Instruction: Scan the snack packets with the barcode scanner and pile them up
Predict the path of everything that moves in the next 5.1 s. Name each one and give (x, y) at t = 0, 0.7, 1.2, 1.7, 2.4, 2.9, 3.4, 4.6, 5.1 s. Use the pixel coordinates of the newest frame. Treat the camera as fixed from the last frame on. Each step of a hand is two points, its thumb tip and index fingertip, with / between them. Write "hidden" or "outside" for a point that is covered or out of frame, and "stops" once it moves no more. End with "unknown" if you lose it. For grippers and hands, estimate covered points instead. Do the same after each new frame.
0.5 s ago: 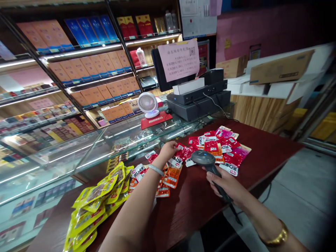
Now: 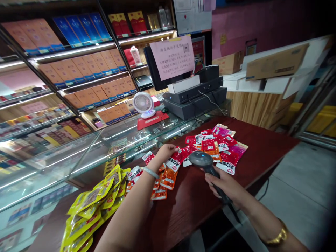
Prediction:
gray barcode scanner: (208, 167) (203, 171) (197, 174) (206, 169) (191, 179) (195, 176) (196, 174) (196, 174) (196, 182)
orange snack packet: hidden (172, 171) (172, 169) (204, 150) stops
red snack packet: hidden hidden hidden (151, 176) (158, 172) (173, 162) (180, 160) hidden hidden
red snack packet: (149, 158) (149, 158) (149, 158) (149, 158) (149, 158) (149, 158) hidden (174, 163) (185, 157)
orange snack packet: hidden hidden hidden hidden hidden hidden (152, 170) (152, 170) (166, 170)
left hand: (181, 149)/(176, 154) (174, 177)/(165, 171) (173, 173)/(167, 168) (184, 161)/(184, 152) (156, 178)/(151, 171) (174, 168)/(168, 161) unknown
right hand: (204, 173)/(202, 171) (200, 177)/(199, 175) (194, 182)/(192, 181) (203, 178)/(202, 177) (188, 187)/(188, 184) (191, 185)/(191, 183) (193, 182)/(194, 182) (192, 181)/(193, 180) (193, 192)/(193, 188)

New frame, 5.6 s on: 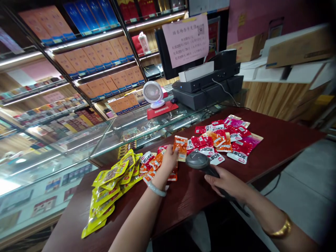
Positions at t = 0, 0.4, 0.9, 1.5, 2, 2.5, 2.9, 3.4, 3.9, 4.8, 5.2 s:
gray barcode scanner: (205, 167) (203, 164) (190, 159) (196, 160) (194, 160) (193, 154) (196, 157) (201, 159) (197, 163) (192, 161) (193, 161)
orange snack packet: (185, 149) (192, 144) (192, 144) (192, 144) hidden hidden hidden hidden hidden hidden hidden
orange snack packet: hidden (163, 156) (165, 152) (182, 142) (207, 142) stops
red snack packet: hidden hidden hidden (163, 151) (165, 150) (171, 148) (175, 150) (189, 143) stops
orange snack packet: hidden hidden hidden hidden (162, 168) (162, 168) (162, 168) (162, 168) (167, 165) (170, 152) (171, 152)
right hand: (204, 175)/(201, 172) (201, 171)/(200, 169) (186, 166)/(186, 165) (192, 167)/(192, 167) (190, 167)/(190, 166) (188, 160)/(188, 160) (191, 163)/(192, 163) (196, 166)/(200, 169) (193, 169)/(196, 170) (187, 168)/(188, 166) (188, 167)/(189, 166)

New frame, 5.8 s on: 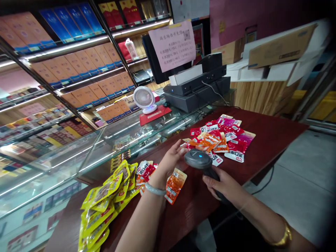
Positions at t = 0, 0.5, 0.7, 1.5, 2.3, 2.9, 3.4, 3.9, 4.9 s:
gray barcode scanner: (206, 167) (205, 181) (204, 184) (213, 175) (204, 175) (197, 180) (190, 182) (195, 179) (190, 181)
orange snack packet: (175, 185) (176, 183) (177, 182) (202, 149) (202, 149) (202, 149) (202, 149) hidden hidden
orange snack packet: hidden (162, 173) (162, 173) (163, 170) (177, 160) (194, 129) stops
orange snack packet: hidden hidden hidden (160, 186) (160, 186) (156, 185) (164, 182) (191, 162) (191, 162)
red snack packet: hidden (146, 173) (146, 173) (146, 173) (146, 173) (146, 173) (146, 173) (155, 177) (169, 158)
left hand: (185, 151)/(183, 142) (179, 193)/(168, 189) (180, 193)/(169, 186) (165, 174)/(157, 169) (178, 170)/(173, 163) (156, 193)/(147, 188) (167, 191)/(158, 182) (162, 165)/(156, 159) (166, 165)/(161, 160)
right hand: (201, 177)/(201, 177) (204, 194)/(199, 185) (203, 199)/(198, 189) (211, 186)/(209, 184) (201, 187)/(202, 185) (194, 193)/(197, 191) (187, 196)/(190, 192) (193, 192)/(194, 190) (187, 195)/(188, 191)

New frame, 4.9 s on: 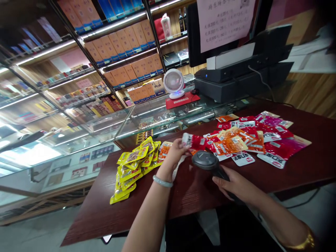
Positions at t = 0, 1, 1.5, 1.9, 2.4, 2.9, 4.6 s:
gray barcode scanner: (214, 167) (211, 158) (212, 162) (210, 162) (212, 162) (224, 162) (171, 139)
red snack packet: (194, 141) (193, 133) (193, 133) (193, 133) (193, 133) (193, 133) hidden
orange snack packet: (165, 150) (186, 151) (201, 143) (201, 143) (201, 143) hidden hidden
red snack packet: hidden (168, 147) (177, 149) (177, 150) (183, 152) (202, 137) hidden
left hand: (189, 147)/(184, 142) (186, 160)/(177, 149) (180, 146)/(180, 138) (180, 154)/(171, 148) (184, 155)/(176, 148) (201, 139)/(189, 133) (144, 175)/(145, 160)
right hand: (210, 177)/(209, 175) (206, 167)/(206, 166) (208, 171)/(209, 170) (207, 171)/(206, 169) (208, 171)/(206, 168) (221, 171)/(218, 168) (170, 146)/(172, 146)

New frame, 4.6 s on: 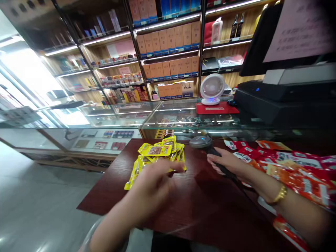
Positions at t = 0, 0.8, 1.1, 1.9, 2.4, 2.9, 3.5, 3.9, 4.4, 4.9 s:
gray barcode scanner: (209, 148) (223, 152) (227, 158) (222, 162) (225, 161) stops
yellow snack packet: (159, 150) (181, 142) (194, 145) (245, 156) stops
yellow snack packet: hidden hidden hidden (174, 146) (181, 148) (191, 140) (207, 144) stops
yellow snack packet: hidden hidden hidden hidden hidden hidden hidden (189, 154) (202, 153) (222, 172)
left hand: (174, 176)/(177, 161) (177, 135)/(173, 136) unknown
right hand: (207, 156)/(206, 155) (221, 161)/(220, 160) (225, 167)/(222, 165) (222, 172)/(217, 167) (223, 170)/(220, 167) (227, 170)/(224, 168) (226, 168)/(227, 169) (225, 169)/(224, 170) (226, 168)/(229, 171) (225, 168)/(223, 169)

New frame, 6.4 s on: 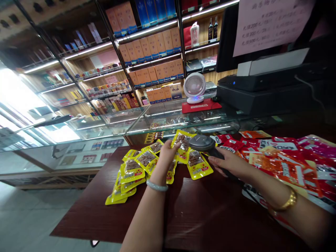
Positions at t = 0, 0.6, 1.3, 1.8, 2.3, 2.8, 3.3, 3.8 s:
gray barcode scanner: (211, 148) (202, 161) (201, 162) (203, 161) (198, 161) (187, 166) (194, 168) (189, 178)
yellow snack packet: (183, 145) (208, 153) stops
yellow snack packet: (170, 172) (170, 172) (174, 169) (189, 148) stops
yellow snack packet: hidden hidden hidden (153, 162) (157, 168) (164, 170) (192, 167) (192, 167)
left hand: (182, 143)/(180, 144) (168, 158)/(164, 155) (169, 155)/(169, 156) (180, 144)/(178, 141) (153, 163)/(147, 158) (161, 162)/(160, 155) (167, 146)/(167, 143) (158, 143)/(155, 142)
right hand: (207, 157)/(205, 154) (202, 172)/(198, 167) (201, 173)/(199, 170) (204, 172)/(201, 171) (197, 172)/(200, 173) (183, 177)/(186, 178) (187, 178)/(188, 176) (184, 188)/(186, 188)

